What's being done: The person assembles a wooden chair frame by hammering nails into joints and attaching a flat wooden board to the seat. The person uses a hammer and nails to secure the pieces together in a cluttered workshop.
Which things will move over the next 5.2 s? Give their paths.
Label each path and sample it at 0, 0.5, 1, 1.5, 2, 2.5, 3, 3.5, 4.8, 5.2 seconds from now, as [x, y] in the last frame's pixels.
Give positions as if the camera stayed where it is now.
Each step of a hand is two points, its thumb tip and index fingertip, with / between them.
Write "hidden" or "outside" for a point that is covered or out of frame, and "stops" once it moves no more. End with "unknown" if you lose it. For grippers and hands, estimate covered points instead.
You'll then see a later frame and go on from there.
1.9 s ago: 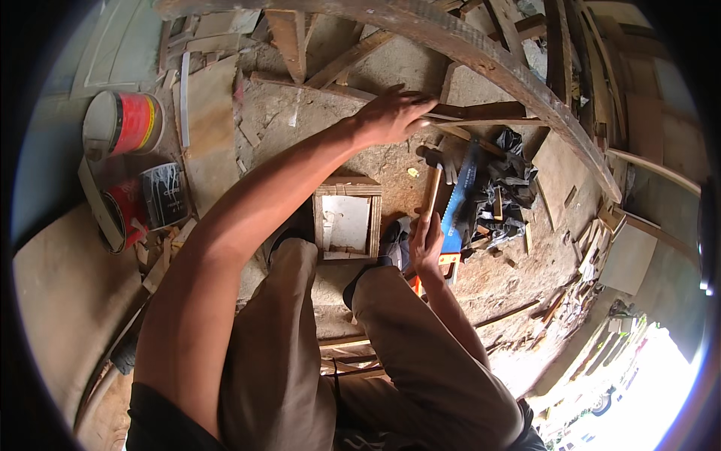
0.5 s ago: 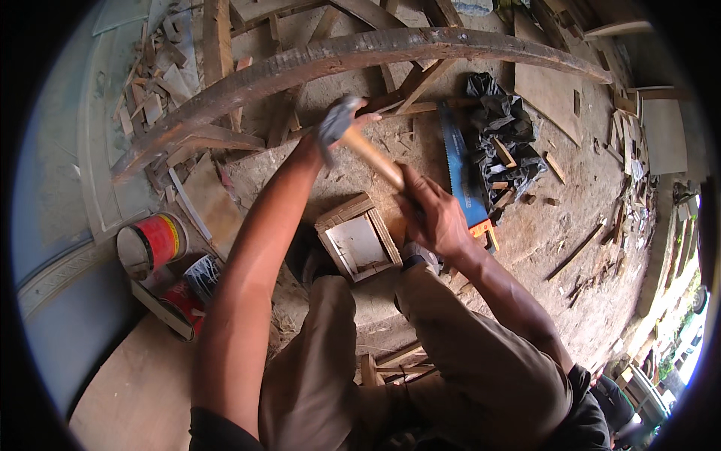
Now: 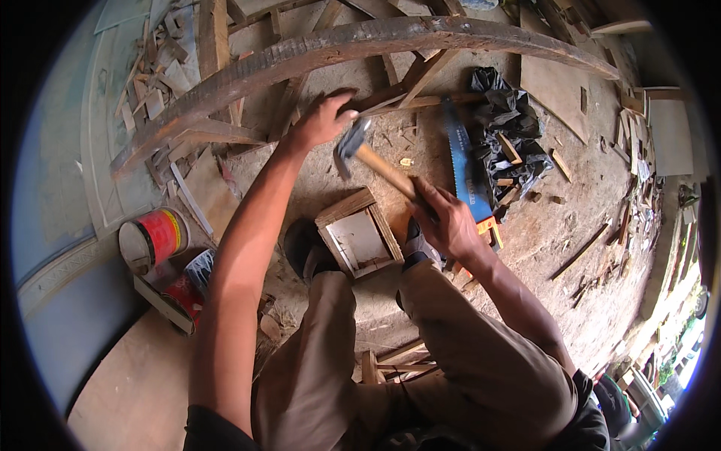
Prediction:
claw hammer with wooden handle: [383, 168] [414, 174] [424, 182] [424, 182] [424, 182] [420, 177] [417, 172] [423, 188] [477, 177] [414, 97]
small metal nail: hidden hidden hidden hidden hidden [425, 129] [381, 69] [381, 94] [393, 93] [398, 93]
left hand: [357, 112]/[359, 102] [334, 151]/[338, 139] [350, 136]/[354, 114] [353, 127]/[356, 108] [415, 155]/[414, 139] [414, 148]/[415, 139] [376, 67]/[380, 68] [387, 82]/[385, 82] [396, 86]/[392, 83] [406, 91]/[396, 85]
right hand: [418, 202]/[421, 174] [439, 190]/[444, 175] [515, 131]/[517, 122] [502, 121]/[504, 111] [500, 127]/[489, 134] [433, 144]/[423, 149] [426, 191]/[437, 169] [429, 200]/[436, 179] [482, 217]/[487, 197] [481, 131]/[459, 93]

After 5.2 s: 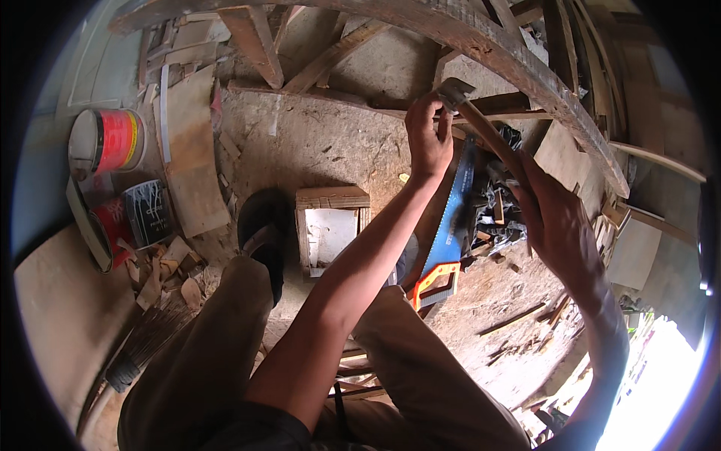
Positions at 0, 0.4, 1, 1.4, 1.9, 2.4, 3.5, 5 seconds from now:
claw hammer with wooden handle: [486, 130] [472, 117] [461, 112] [459, 114] [459, 111] [459, 108] [458, 116] [469, 114]
left hand: [449, 114]/[444, 103] [454, 109]/[449, 102] [455, 109]/[451, 102] [455, 110]/[450, 102] [455, 110]/[451, 103] [457, 111]/[453, 104] [435, 119]/[433, 98] [429, 121]/[427, 103]
right hand: [521, 191]/[523, 149] [512, 172]/[506, 130] [511, 161]/[495, 116] [509, 162]/[494, 119] [510, 166]/[495, 122] [513, 163]/[498, 119] [508, 170]/[496, 128] [506, 179]/[502, 137]

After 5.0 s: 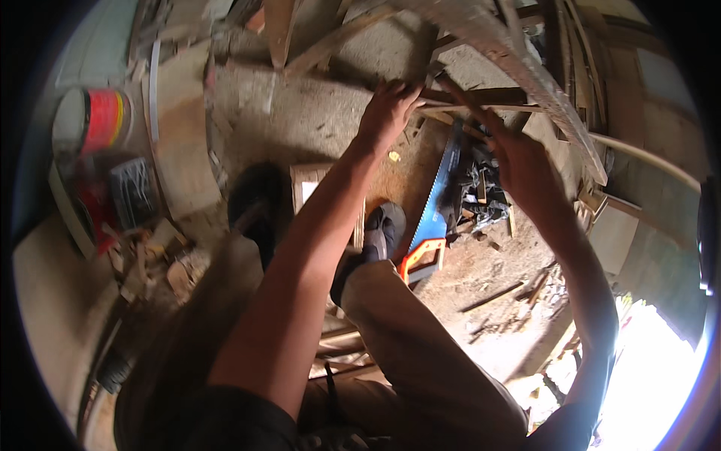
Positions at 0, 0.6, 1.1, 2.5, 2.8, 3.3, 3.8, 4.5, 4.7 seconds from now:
claw hammer with wooden handle: [462, 98] [401, 198] [401, 198] [401, 198] [401, 198] [389, 185] [387, 189] [381, 206] [381, 200]
small metal nail: hidden hidden hidden [405, 152] [394, 106] [416, 103] [362, 89] hidden hidden
left hand: [417, 104]/[415, 88] [321, 109]/[351, 98] [374, 107]/[394, 79] [403, 155]/[405, 148] [400, 116]/[398, 113] [414, 108]/[412, 100] [366, 90]/[361, 87] [325, 86]/[320, 87] [318, 87]/[314, 84]
right hand: [493, 158]/[490, 120] [429, 201]/[441, 188] [478, 165]/[481, 164] [413, 161]/[411, 154] [399, 170]/[400, 164] [399, 193]/[409, 181] [394, 197]/[404, 186] [386, 206]/[393, 198] [372, 199]/[382, 188]

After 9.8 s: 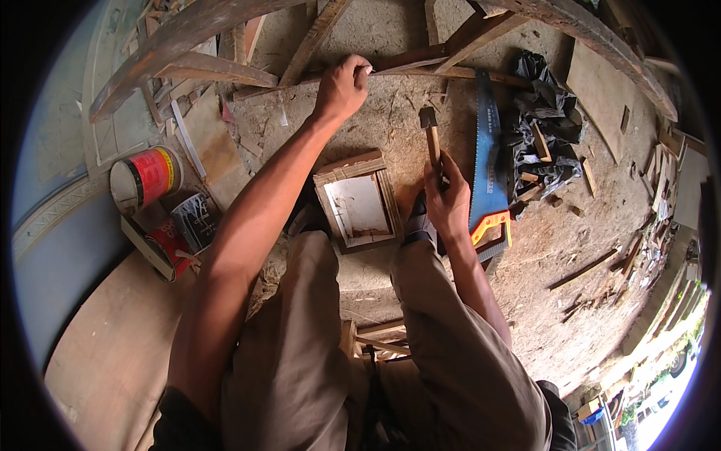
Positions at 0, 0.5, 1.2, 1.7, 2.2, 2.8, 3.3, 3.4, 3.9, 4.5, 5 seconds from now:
small metal nail: [370, 69] [361, 72] [370, 75] [373, 95] [379, 90] [385, 83] [383, 82] stops
left hand: [369, 68]/[366, 67] [364, 74]/[354, 76] [368, 82]/[364, 79] [375, 95]/[371, 95] [379, 89]/[379, 88] [384, 82]/[384, 85] [382, 82]/[382, 86] [380, 81]/[380, 85] [382, 79]/[382, 81] stops
right hand: [431, 165]/[437, 153] [430, 168]/[438, 158] [432, 166]/[441, 154] [439, 162]/[448, 151] [441, 171]/[449, 158] [443, 161]/[452, 150] [441, 163]/[448, 152] stops

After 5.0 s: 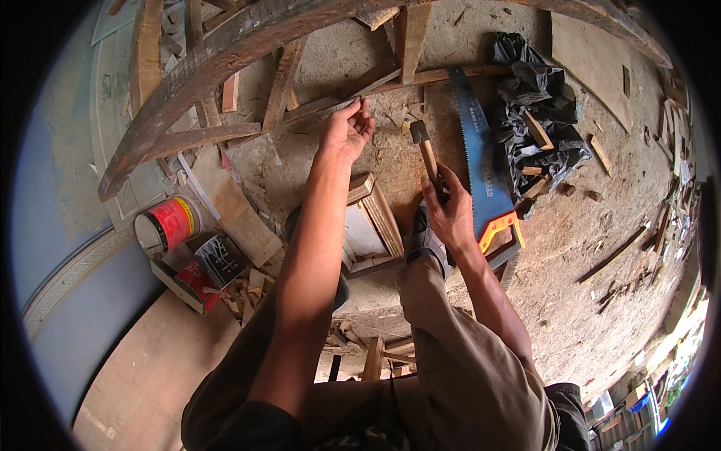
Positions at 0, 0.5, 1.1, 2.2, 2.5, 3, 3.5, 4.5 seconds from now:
claw hammer with wooden handle: [428, 158] [430, 157] hidden outside outside hidden outside [435, 185]
small metal nail: [360, 99] [361, 107] outside hidden hidden hidden hidden outside
left hand: [358, 100]/[360, 99] [357, 106]/[362, 108] outside outside outside outside outside outside

